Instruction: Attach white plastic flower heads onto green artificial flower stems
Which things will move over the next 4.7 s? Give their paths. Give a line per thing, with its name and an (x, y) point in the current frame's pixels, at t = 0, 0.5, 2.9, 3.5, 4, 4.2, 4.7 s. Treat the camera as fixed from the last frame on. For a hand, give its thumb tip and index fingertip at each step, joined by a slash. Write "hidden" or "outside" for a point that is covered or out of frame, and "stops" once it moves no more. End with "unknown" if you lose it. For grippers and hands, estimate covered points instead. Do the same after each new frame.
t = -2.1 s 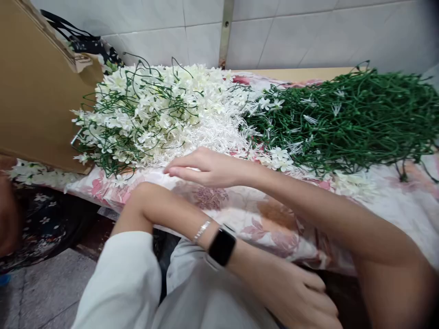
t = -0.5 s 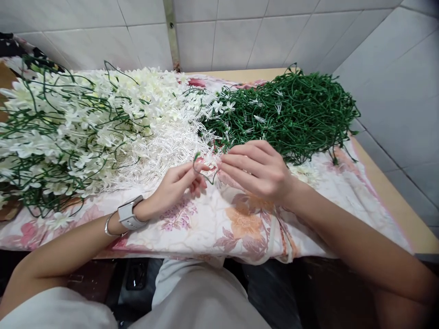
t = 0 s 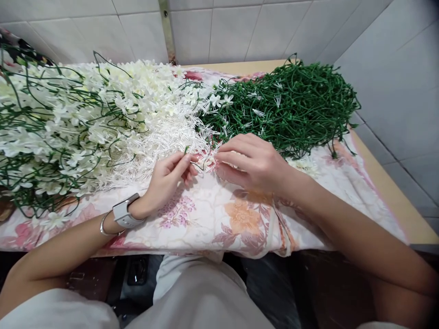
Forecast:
green plastic flower stem: (198, 169) (195, 175) (179, 162) stops
white plastic flower head: hidden hidden (231, 148) (218, 154) (209, 170) stops
left hand: (193, 157)/(198, 162) (186, 153)/(191, 167) unknown
right hand: (221, 168)/(216, 167) (209, 205)/(212, 211) (242, 139)/(239, 149) (233, 156)/(229, 160) (224, 168)/(214, 169) (219, 174)/(215, 179) (217, 175)/(217, 181)

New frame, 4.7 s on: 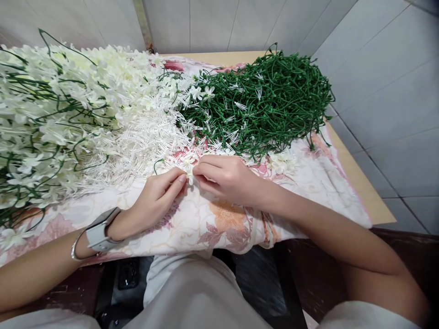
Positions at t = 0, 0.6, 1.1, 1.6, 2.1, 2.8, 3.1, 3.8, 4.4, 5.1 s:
green plastic flower stem: (156, 164) (156, 164) (156, 164) (156, 164) (156, 164) (156, 164) (156, 164) (164, 189) (178, 204) (180, 206)
white plastic flower head: (189, 173) (189, 172) (189, 171) (189, 171) (189, 171) (188, 175) (188, 172) (191, 161) (188, 174) (187, 179)
left hand: (187, 177)/(184, 192) (183, 174)/(190, 182) (187, 177)/(189, 178) (187, 175)/(188, 177) (188, 179)/(189, 182) (189, 181)/(187, 180) (187, 178)/(189, 180) (169, 169)/(170, 172) (182, 180)/(186, 178) (186, 183)/(191, 183)
right hand: (198, 175)/(199, 181) (198, 173)/(195, 177) (197, 171)/(193, 174) (197, 170)/(193, 172) (196, 172)/(193, 174) (192, 175)/(191, 177) (195, 173)/(191, 176) (199, 162)/(198, 166) (196, 174)/(194, 178) (192, 179)/(190, 183)

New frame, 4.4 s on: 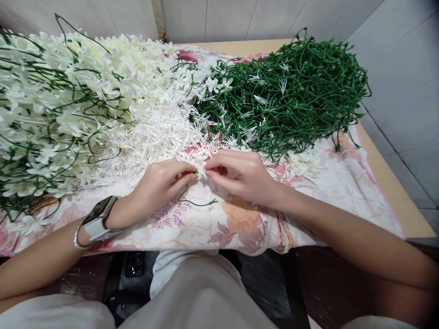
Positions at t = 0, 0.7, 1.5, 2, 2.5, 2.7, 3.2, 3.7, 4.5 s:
green plastic flower stem: (191, 202) (192, 204) (212, 200) (192, 197) (188, 209) (188, 210) (189, 207) (189, 209) (192, 201)
white plastic flower head: (202, 171) (200, 176) (203, 174) (202, 174) (202, 181) (202, 183) (201, 184) (200, 187) (203, 177)
left hand: (195, 177)/(199, 175) (198, 181)/(203, 180) (201, 179)/(202, 186) (201, 179)/(196, 192) (200, 183)/(189, 197) (198, 185)/(188, 199) (198, 185)/(189, 198) (194, 185)/(187, 199) (190, 183)/(194, 177)
right hand: (211, 171)/(208, 176) (207, 176)/(204, 181) (210, 172)/(206, 178) (208, 174)/(207, 179) (209, 178)/(206, 183) (208, 179)/(205, 186) (207, 180)/(203, 187) (204, 183)/(202, 189) (247, 122)/(253, 131)

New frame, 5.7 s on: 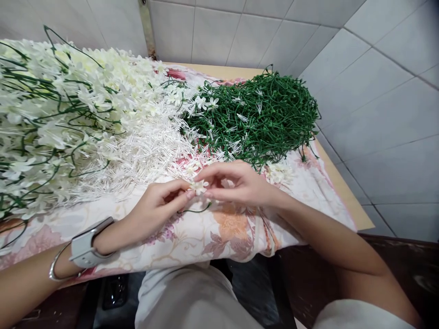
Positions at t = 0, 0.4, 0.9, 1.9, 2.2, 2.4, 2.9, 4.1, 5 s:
green plastic flower stem: (191, 210) (185, 212) (180, 213) (182, 211) (183, 211) (183, 211) (183, 211) (195, 180) (192, 183)
white plastic flower head: (199, 187) (195, 187) (191, 186) (189, 182) (190, 182) (192, 186) (192, 186) hidden hidden
left hand: (195, 193)/(194, 202) (190, 189)/(188, 201) (187, 191)/(185, 206) (187, 189)/(189, 201) (189, 190)/(189, 202) (190, 192)/(192, 198) (189, 189)/(191, 190) (190, 189)/(190, 187) (191, 186)/(188, 203)
right hand: (206, 193)/(197, 183) (218, 148)/(212, 152) (195, 146)/(195, 148) (196, 184)/(195, 183) (199, 180)/(197, 184) (199, 184)/(196, 188) (198, 185)/(194, 187) (212, 177)/(209, 181) (204, 181)/(202, 185)

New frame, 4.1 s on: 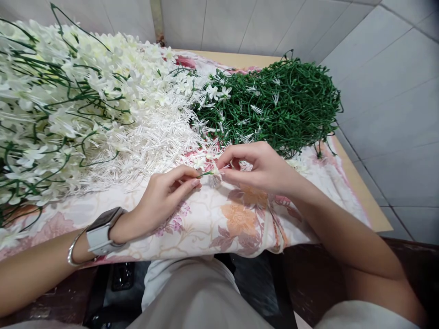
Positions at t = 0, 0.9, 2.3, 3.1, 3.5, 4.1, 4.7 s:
green plastic flower stem: (204, 174) (202, 177) (200, 184) (181, 179) stops
white plastic flower head: (215, 171) (208, 175) (204, 179) (204, 188) (204, 189) (203, 190) (201, 191)
left hand: (200, 183)/(199, 181) (201, 179)/(197, 197) (198, 186)/(201, 200) (196, 190)/(193, 203) (194, 192)/(193, 203) (193, 193)/(193, 204) (193, 193)/(190, 207)
right hand: (223, 171)/(220, 175) (215, 175)/(212, 179) (209, 182)/(207, 183) (209, 186)/(208, 191) (209, 187)/(207, 190) (208, 187)/(205, 193) (207, 187)/(203, 195)

